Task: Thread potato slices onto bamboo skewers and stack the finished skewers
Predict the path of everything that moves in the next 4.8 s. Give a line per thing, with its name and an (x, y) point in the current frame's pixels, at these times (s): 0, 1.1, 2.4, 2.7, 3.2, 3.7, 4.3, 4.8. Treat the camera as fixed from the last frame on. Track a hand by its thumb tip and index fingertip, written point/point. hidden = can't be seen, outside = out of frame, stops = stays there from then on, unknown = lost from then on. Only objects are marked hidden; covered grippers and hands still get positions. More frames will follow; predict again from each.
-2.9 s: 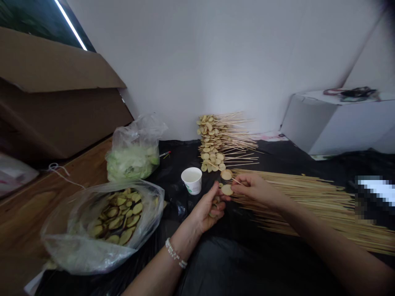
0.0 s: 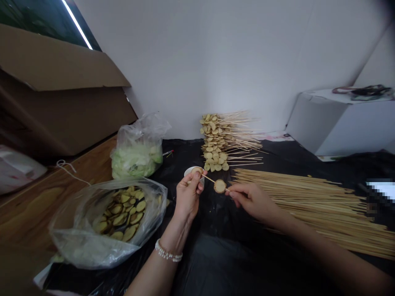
bamboo skewer with potato slice: (225, 188) (226, 186) (227, 189) (222, 199) (232, 179) stops
round potato slice: (197, 171) (210, 176) (210, 178) (202, 193) (219, 168) (219, 166) (217, 169) (218, 170)
round potato slice: hidden hidden (216, 207) (216, 204) (226, 188) (222, 183) (229, 190) (199, 172)
left hand: (201, 172)/(203, 172) (214, 178)/(216, 180) (211, 183)/(227, 184) (210, 182)/(229, 183) (220, 183)/(224, 185) (222, 185)/(220, 181) (230, 193)/(228, 185) (199, 173)/(199, 170)
right hand: (230, 192)/(235, 206) (231, 190)/(234, 201) (226, 202)/(226, 199) (223, 208)/(222, 212) (230, 186)/(231, 189) (231, 183)/(230, 186) (231, 184)/(230, 187) (234, 183)/(233, 189)

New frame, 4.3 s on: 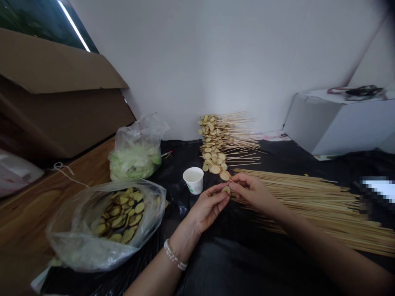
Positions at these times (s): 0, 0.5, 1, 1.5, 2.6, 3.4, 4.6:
bamboo skewer with potato slice: (229, 178) (230, 180) (226, 187) (226, 187) (225, 187) (227, 184) (236, 170)
round potato slice: (215, 169) (216, 171) (211, 181) (211, 182) (210, 183) (212, 180) (223, 161)
round potato slice: (226, 190) (197, 173) (193, 172) (195, 173) (196, 174) (199, 175) (216, 155)
left hand: (227, 194)/(226, 185) (197, 174)/(197, 170) (195, 173)/(196, 171) (196, 173)/(197, 172) (200, 174)/(202, 175) (200, 173)/(202, 179) (209, 177)/(214, 180)
right hand: (228, 185)/(228, 187) (232, 183)/(231, 189) (230, 189)/(230, 199) (231, 190)/(235, 202) (230, 191)/(235, 202) (236, 190)/(232, 194) (239, 175)/(237, 175)

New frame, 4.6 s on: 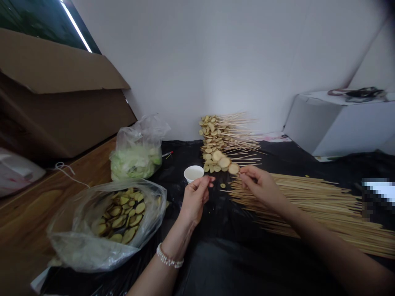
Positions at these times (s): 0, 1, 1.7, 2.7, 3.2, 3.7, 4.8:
bamboo skewer with potato slice: (237, 171) (261, 151) hidden (229, 156) stops
round potato slice: (224, 162) (251, 137) hidden hidden hidden hidden hidden
round potato slice: (217, 155) (246, 131) hidden hidden hidden hidden hidden
left hand: (210, 177)/(215, 181) (247, 233)/(251, 225) (246, 231)/(251, 225) (244, 218)/(246, 217) (216, 183)/(230, 186) (209, 180)/(229, 183) (217, 185)/(221, 186)
right hand: (240, 176)/(238, 176) (252, 152)/(252, 151) unknown

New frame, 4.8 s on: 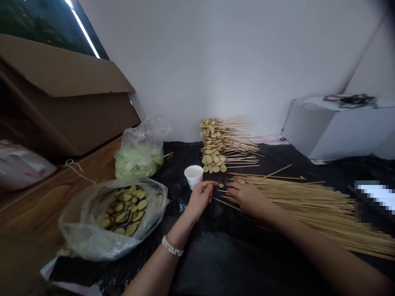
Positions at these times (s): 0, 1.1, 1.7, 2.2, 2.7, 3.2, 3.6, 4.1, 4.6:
bunch of small potato pieces: hidden hidden (181, 206) (175, 220) (169, 233) stops
left hand: (216, 184)/(220, 186) (219, 186)/(221, 186) (186, 195)/(186, 201) (186, 220)/(189, 220) (154, 217)/(162, 213) (119, 207)/(125, 205) (124, 210)/(136, 193) unknown

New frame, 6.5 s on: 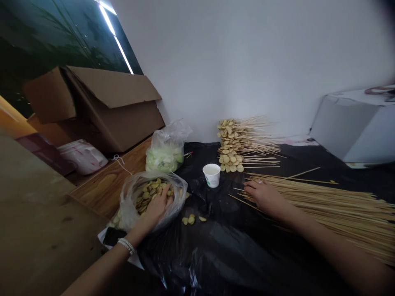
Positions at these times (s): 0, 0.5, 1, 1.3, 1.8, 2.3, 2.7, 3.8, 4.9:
handful of potato slices: hidden hidden hidden (168, 175) (207, 155) (208, 154) (209, 159) (226, 187) (232, 192)
right hand: (252, 194)/(245, 192) (252, 194)/(245, 192) (252, 193)/(245, 192) (251, 194)/(245, 193) (251, 194)/(245, 193) (251, 194)/(245, 192) (251, 194)/(245, 192) (243, 188)/(244, 192) (243, 192)/(239, 190)

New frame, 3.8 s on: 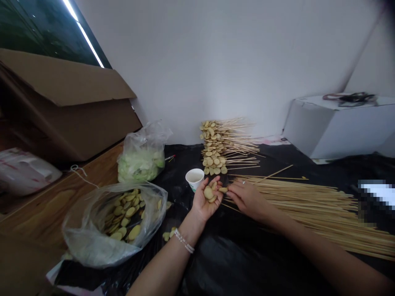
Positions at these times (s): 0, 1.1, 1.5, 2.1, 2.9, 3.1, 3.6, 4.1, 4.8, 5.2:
handful of potato slices: (210, 193) (217, 198) (218, 199) (217, 200) (215, 196) (215, 196) (218, 200) (217, 199) stops
oval potato slice: hidden hidden hidden (235, 205) (235, 205) (233, 205) (241, 173) (227, 185) (224, 184) (223, 185)
left hand: (210, 180)/(217, 177) (213, 181)/(228, 180) (215, 181)/(231, 182) (218, 184)/(229, 182) (214, 182)/(220, 183) (217, 184)/(220, 181) (224, 185)/(227, 184) (224, 187)/(223, 185) (221, 186)/(221, 183) (220, 186)/(219, 183)
right hand: (228, 194)/(228, 197) (228, 198)/(224, 195) (227, 194)/(224, 194) (239, 180)/(232, 180) (238, 206)/(234, 207) (237, 206)/(234, 206) (242, 178)/(239, 171) (258, 181)/(251, 181) (254, 190)/(254, 197) (259, 183)/(259, 189)

